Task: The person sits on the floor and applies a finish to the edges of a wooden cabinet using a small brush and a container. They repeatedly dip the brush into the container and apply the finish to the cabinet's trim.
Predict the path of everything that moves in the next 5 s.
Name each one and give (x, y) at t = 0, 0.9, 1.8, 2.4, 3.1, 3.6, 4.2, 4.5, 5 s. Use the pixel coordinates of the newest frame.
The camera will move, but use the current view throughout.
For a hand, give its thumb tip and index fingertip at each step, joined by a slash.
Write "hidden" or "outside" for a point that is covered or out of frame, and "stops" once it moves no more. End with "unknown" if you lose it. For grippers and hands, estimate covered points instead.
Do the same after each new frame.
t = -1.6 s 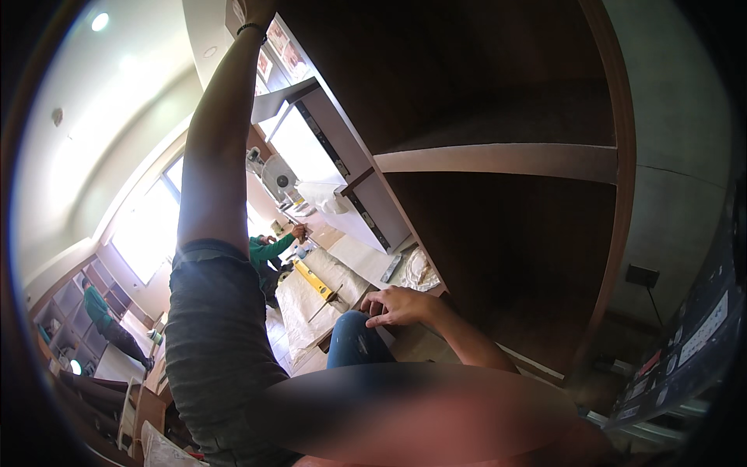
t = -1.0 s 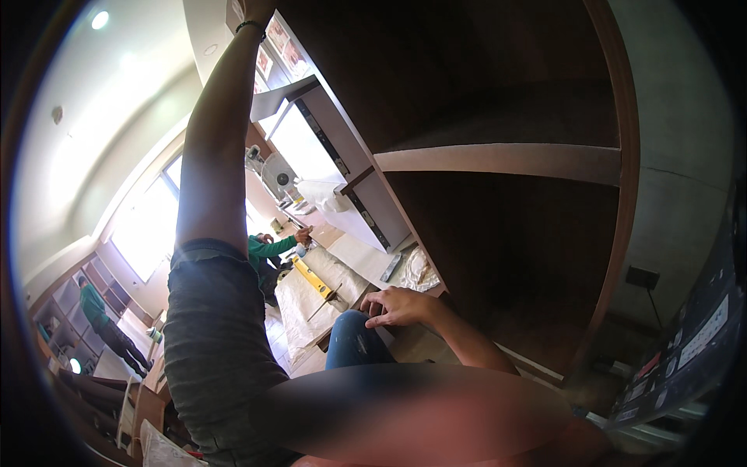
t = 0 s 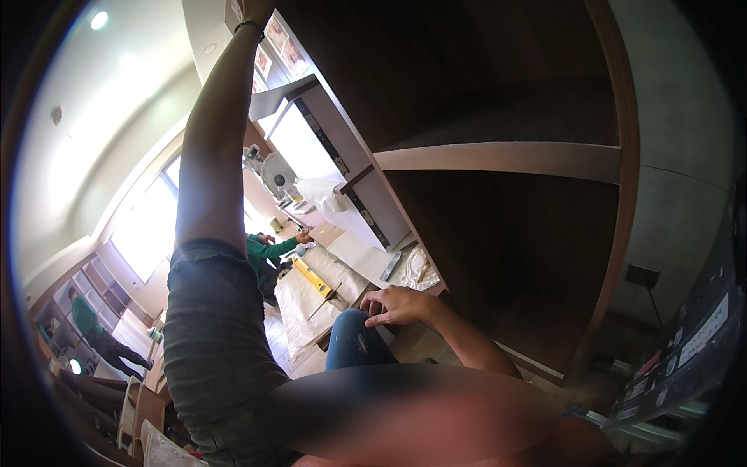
left hand: outside outside outside outside outside (285, 121)/(277, 111) (351, 357)/(345, 331) (349, 355)/(340, 330) (331, 358)/(317, 337)
right hand: (369, 325)/(367, 308) (369, 324)/(367, 306) (371, 321)/(370, 305) (370, 321)/(370, 304) (367, 323)/(367, 306) (361, 328)/(360, 307) (368, 365)/(372, 362) (486, 295)/(489, 299) (524, 335)/(530, 335)

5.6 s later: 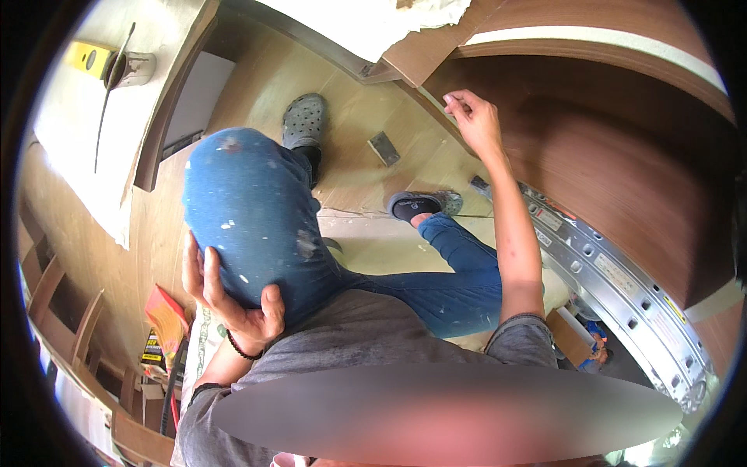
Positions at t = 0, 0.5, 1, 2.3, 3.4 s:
left hand: (270, 282)/(202, 242) (330, 280)/(307, 240) (324, 264)/(312, 223) (324, 258)/(320, 219) (327, 264)/(321, 227)
right hand: (448, 99)/(449, 100) (498, 90)/(499, 45) (482, 88)/(476, 53) (503, 94)/(485, 47) (495, 94)/(473, 52)

